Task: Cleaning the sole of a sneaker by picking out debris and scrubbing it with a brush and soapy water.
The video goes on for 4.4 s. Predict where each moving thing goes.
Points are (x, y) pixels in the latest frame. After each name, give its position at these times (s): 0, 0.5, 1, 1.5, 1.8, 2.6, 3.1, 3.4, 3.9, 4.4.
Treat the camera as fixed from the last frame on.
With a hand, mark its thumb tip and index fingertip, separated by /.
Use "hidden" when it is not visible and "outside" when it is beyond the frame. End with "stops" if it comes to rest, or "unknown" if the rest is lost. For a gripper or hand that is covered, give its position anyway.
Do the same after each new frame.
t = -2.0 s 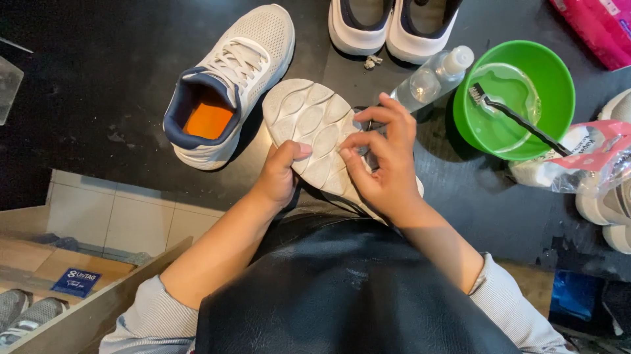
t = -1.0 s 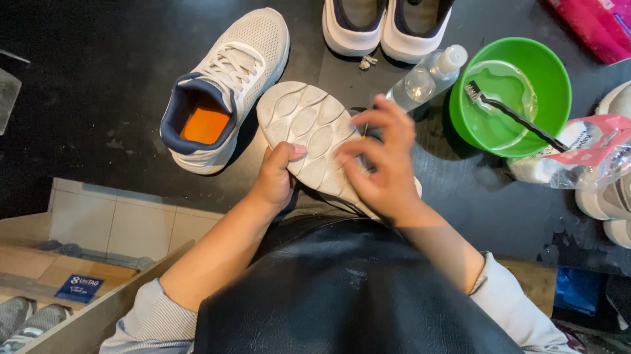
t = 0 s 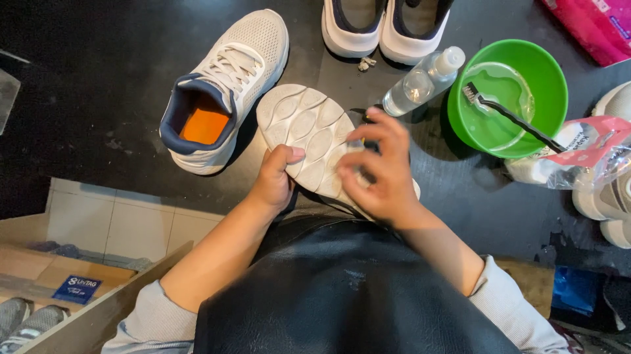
small cotton wad: hidden hidden (343, 147) hidden hidden hidden (323, 181) (344, 124) (357, 138) (356, 135)
left hand: (302, 150)/(310, 128) (302, 153)/(310, 130) (304, 150)/(310, 131) (302, 147)/(310, 127) (308, 146)/(313, 125) (305, 151)/(309, 131) (302, 153)/(307, 130) (302, 161)/(308, 128) (311, 162)/(318, 127) (310, 158)/(317, 123)
right hand: (337, 168)/(342, 167) (352, 152)/(354, 153) (349, 148)/(347, 145) (346, 145)/(344, 145) (330, 173)/(332, 172) (327, 173)/(330, 172) (325, 181)/(328, 181) (352, 126)/(347, 124) (365, 138)/(364, 137) (363, 138)/(363, 137)

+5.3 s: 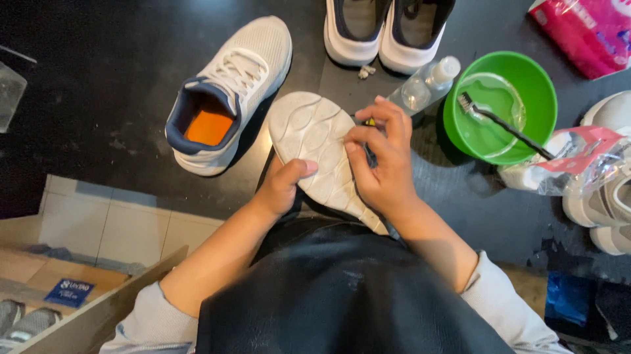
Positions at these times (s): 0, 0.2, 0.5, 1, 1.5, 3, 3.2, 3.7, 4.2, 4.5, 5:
small cotton wad: (356, 131) (356, 129) (356, 126) hidden hidden hidden (373, 128) (365, 147) (357, 165) (352, 176) (352, 182)
left hand: (319, 164)/(324, 129) (320, 161)/(324, 127) (313, 163)/(319, 130) (312, 161)/(322, 133) (311, 163)/(320, 133) (300, 159)/(314, 128) (307, 159)/(315, 135) (305, 157)/(313, 133) (307, 159)/(314, 137) (299, 158)/(309, 138) (298, 154)/(308, 139)
right hand: (349, 140)/(349, 142) (347, 152)/(350, 155) (365, 130)/(362, 128) (361, 148)/(363, 150) (345, 150)/(346, 155) (355, 175)/(357, 179) (380, 129)/(379, 123) (356, 161)/(350, 158) (365, 179)/(349, 175) (359, 172)/(354, 170) (346, 183)/(336, 183)

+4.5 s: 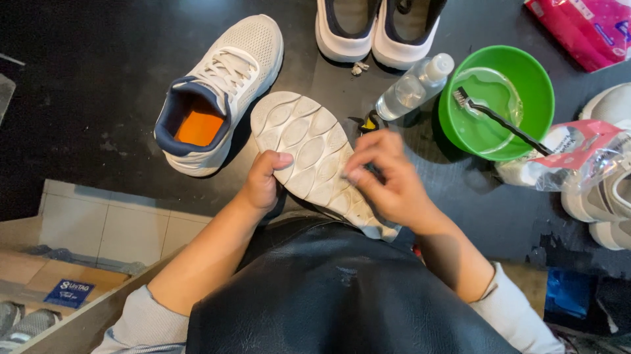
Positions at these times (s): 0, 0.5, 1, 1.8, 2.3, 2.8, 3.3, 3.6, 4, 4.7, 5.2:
white sneaker with patterned sole: (318, 162) (315, 161) (317, 163) (318, 164) (320, 163) (314, 155) (322, 140) (320, 136) (318, 152) (382, 156) (405, 171)
black cleaning brush: (502, 121) (502, 121) (502, 121) (502, 121) (502, 121) (502, 121) (502, 121) (502, 121) (502, 121) (502, 121) (478, 110)
small cotton wad: (344, 175) (344, 180) (343, 186) (351, 192) (376, 155) (368, 152) (363, 161) (360, 154) (374, 151) (393, 145) (393, 145)
left hand: (290, 157)/(301, 137) (290, 153)/(300, 138) (286, 153)/(300, 129) (284, 154)/(300, 129) (279, 147)/(293, 121) (270, 130)/(286, 108) (272, 102)/(294, 78) (277, 78)/(305, 54) (275, 89)/(303, 68) (348, 108)/(357, 94) (368, 132)/(377, 113)
right hand: (351, 171)/(345, 169) (337, 182)/(328, 182) (350, 185)/(346, 184) (350, 190)/(349, 192) (383, 162)/(380, 157) (375, 160)/(375, 142) (380, 168)/(380, 165) (379, 161)/(377, 153) (372, 204)/(366, 209) (469, 132)/(469, 121) (480, 119)/(482, 110)

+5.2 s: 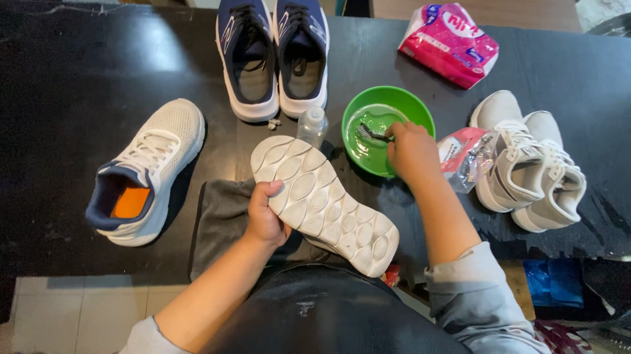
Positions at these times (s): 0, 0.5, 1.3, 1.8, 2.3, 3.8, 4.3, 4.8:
white sneaker with patterned sole: (323, 205) (313, 205) (311, 206) (273, 213) (274, 216) (274, 223) (280, 222) (276, 210)
black cleaning brush: (388, 139) (392, 159) (392, 171) (365, 173) (330, 178) (301, 160) (313, 154) (293, 183)
left hand: (280, 179)/(292, 160) (268, 179)/(281, 162) (263, 181)/(274, 160) (223, 180)/(242, 154) (228, 199)/(247, 175) (220, 199)/(259, 160) (226, 194)/(260, 172) (229, 177)/(269, 159)
right hand: (393, 145)/(392, 138) (400, 171)/(394, 157) (395, 182)/(392, 170) (367, 180)/(360, 168) (308, 182)/(309, 179) (265, 187)/(275, 186) (278, 169)/(289, 169) (252, 202)/(264, 199)

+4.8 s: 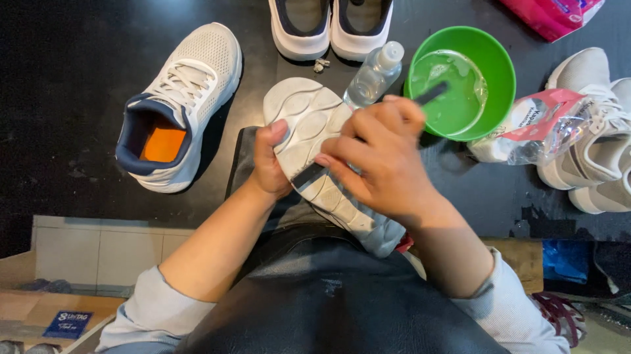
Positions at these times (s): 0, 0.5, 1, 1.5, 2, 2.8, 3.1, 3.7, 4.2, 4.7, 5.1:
white sneaker with patterned sole: (327, 165) (328, 177) (328, 179) (320, 180) (343, 164) (340, 176) (348, 176) (351, 174) (313, 154) (334, 171) (321, 141)
black cleaning brush: (371, 135) (397, 109) (375, 108) (351, 139) (396, 88) (433, 127) (436, 123) (408, 133) (387, 131) (357, 150) (417, 111)
small clear plastic bottle: (374, 76) (374, 76) (374, 76) (374, 76) (366, 74) (387, 125) (387, 118) (462, 121) (534, 124) stops
pink and clear plastic bag of cotton: (535, 127) (535, 127) (535, 127) (535, 127) (535, 127) (535, 127) (421, 77) (554, 97) stops
left hand: (278, 123)/(323, 105) (269, 143)/(305, 119) (272, 144)/(307, 118) (267, 142)/(306, 118) (283, 100)/(321, 88) (279, 136)/(321, 113) (299, 132)/(317, 113) (298, 123)/(321, 104) (248, 82)/(304, 72) (294, 116)/(340, 110) (288, 61)/(334, 61)
right hand: (316, 155)/(326, 152) (339, 130)/(351, 132) (331, 127)/(340, 131) (302, 168)/(316, 163) (362, 68)/(371, 59) (397, 114)/(405, 112) (394, 115)/(403, 102) (372, 131)/(375, 117) (357, 135)/(360, 130) (329, 155)/(332, 156) (362, 118)/(368, 120)

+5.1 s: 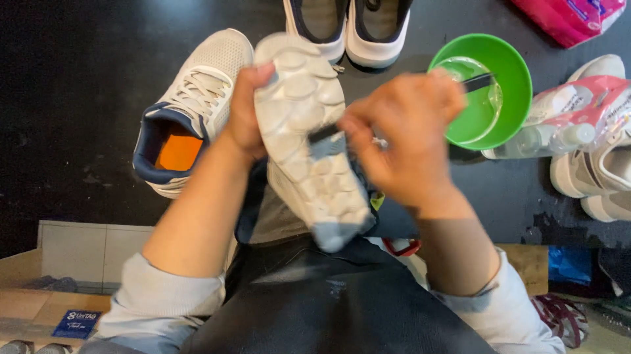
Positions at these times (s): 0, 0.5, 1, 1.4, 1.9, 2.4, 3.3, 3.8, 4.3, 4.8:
white sneaker with patterned sole: (309, 143) (294, 170) (295, 124) (286, 117) (294, 155) (304, 162) (306, 156) (307, 153) (299, 153) (307, 158)
black cleaning brush: (399, 108) (381, 141) (400, 109) (398, 77) (300, 104) (310, 120) (330, 111) (359, 81) (341, 134) (388, 113)
left hand: (267, 66)/(315, 61) (307, 86)/(342, 114) (267, 32)/(330, 42) (209, 61)/(269, 30) (230, 124)/(274, 85) (255, 125)/(293, 103) (256, 127)/(303, 102) (255, 125)/(304, 97) (248, 126)/(296, 96) (244, 135)/(298, 101)
right hand: (343, 119)/(350, 121) (337, 141)/(342, 140) (359, 103)/(360, 109) (339, 89)/(342, 91) (267, 126)/(285, 119) (280, 147)/(292, 135) (291, 143)/(306, 139) (314, 105)/(325, 109) (290, 151)/(302, 153) (336, 123)/(345, 123)

